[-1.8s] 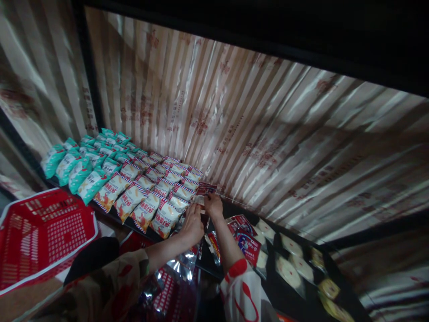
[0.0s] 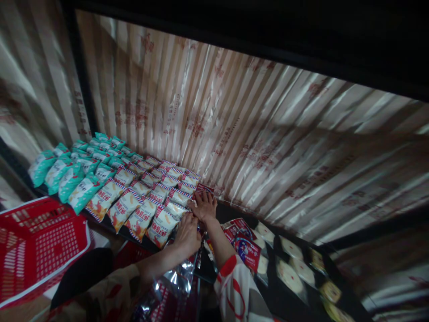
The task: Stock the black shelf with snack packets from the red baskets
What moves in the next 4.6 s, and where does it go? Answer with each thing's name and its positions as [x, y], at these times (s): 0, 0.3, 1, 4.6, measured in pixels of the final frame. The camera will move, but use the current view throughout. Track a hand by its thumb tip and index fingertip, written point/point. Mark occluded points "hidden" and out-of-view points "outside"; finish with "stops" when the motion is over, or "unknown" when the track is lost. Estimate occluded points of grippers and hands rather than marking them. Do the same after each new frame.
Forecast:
left hand: [196, 234]/[198, 221] [199, 236]/[201, 225] [204, 304]/[214, 292] unknown
right hand: [190, 201]/[196, 193] [195, 202]/[198, 196] [221, 256]/[220, 246] [154, 303]/[149, 295]

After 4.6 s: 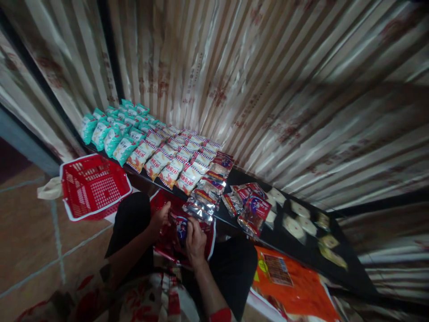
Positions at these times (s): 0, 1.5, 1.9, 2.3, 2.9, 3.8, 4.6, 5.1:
red foil snack packet: [180, 229] [224, 198] [225, 183] [224, 172] [220, 172] [221, 169] stops

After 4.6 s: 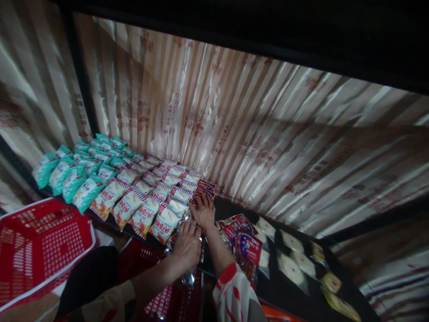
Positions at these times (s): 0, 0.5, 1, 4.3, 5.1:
red foil snack packet: hidden hidden hidden outside [170, 317]
left hand: [199, 245]/[201, 228] [200, 245]/[202, 229] [199, 245]/[202, 228] [154, 297]/[151, 311] [151, 301]/[150, 313]
right hand: [191, 204]/[195, 198] [192, 205]/[195, 199] [196, 204]/[196, 198] [171, 295]/[162, 308] outside/[177, 311]

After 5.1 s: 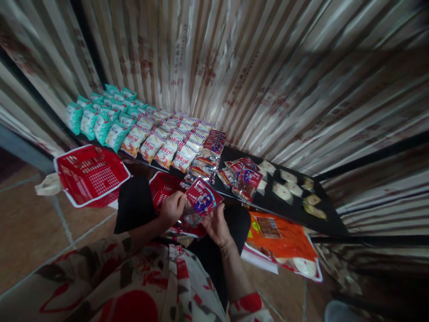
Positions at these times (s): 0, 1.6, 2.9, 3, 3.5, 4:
red foil snack packet: [198, 202] [215, 159] [210, 154] stops
left hand: [184, 196]/[184, 203] [200, 170]/[199, 165] [196, 174]/[196, 168] stops
right hand: [222, 203]/[202, 200] [218, 158]/[225, 149] [204, 155]/[205, 152] [202, 155]/[205, 151] stops

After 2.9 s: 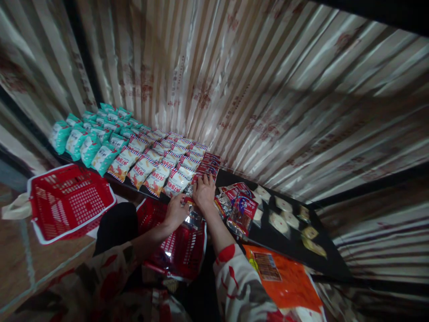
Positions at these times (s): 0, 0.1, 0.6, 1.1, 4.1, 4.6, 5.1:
red foil snack packet: hidden hidden hidden hidden [172, 249] [169, 246] [175, 238]
left hand: [187, 204]/[187, 197] [187, 204]/[188, 196] [188, 205]/[188, 195] [187, 205]/[188, 195] [163, 235]/[165, 239] [163, 234]/[163, 238] [172, 231]/[170, 229]
right hand: [196, 183]/[197, 178] [193, 183]/[197, 177] [191, 185]/[197, 177] [191, 184]/[197, 176] [186, 234]/[176, 246] [167, 254]/[167, 251] [176, 250]/[172, 248]

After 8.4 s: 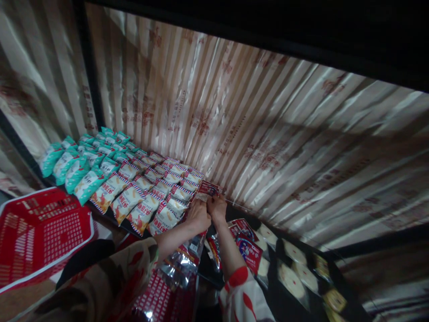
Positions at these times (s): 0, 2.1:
left hand: [206, 214]/[207, 206] [208, 225]/[211, 216]

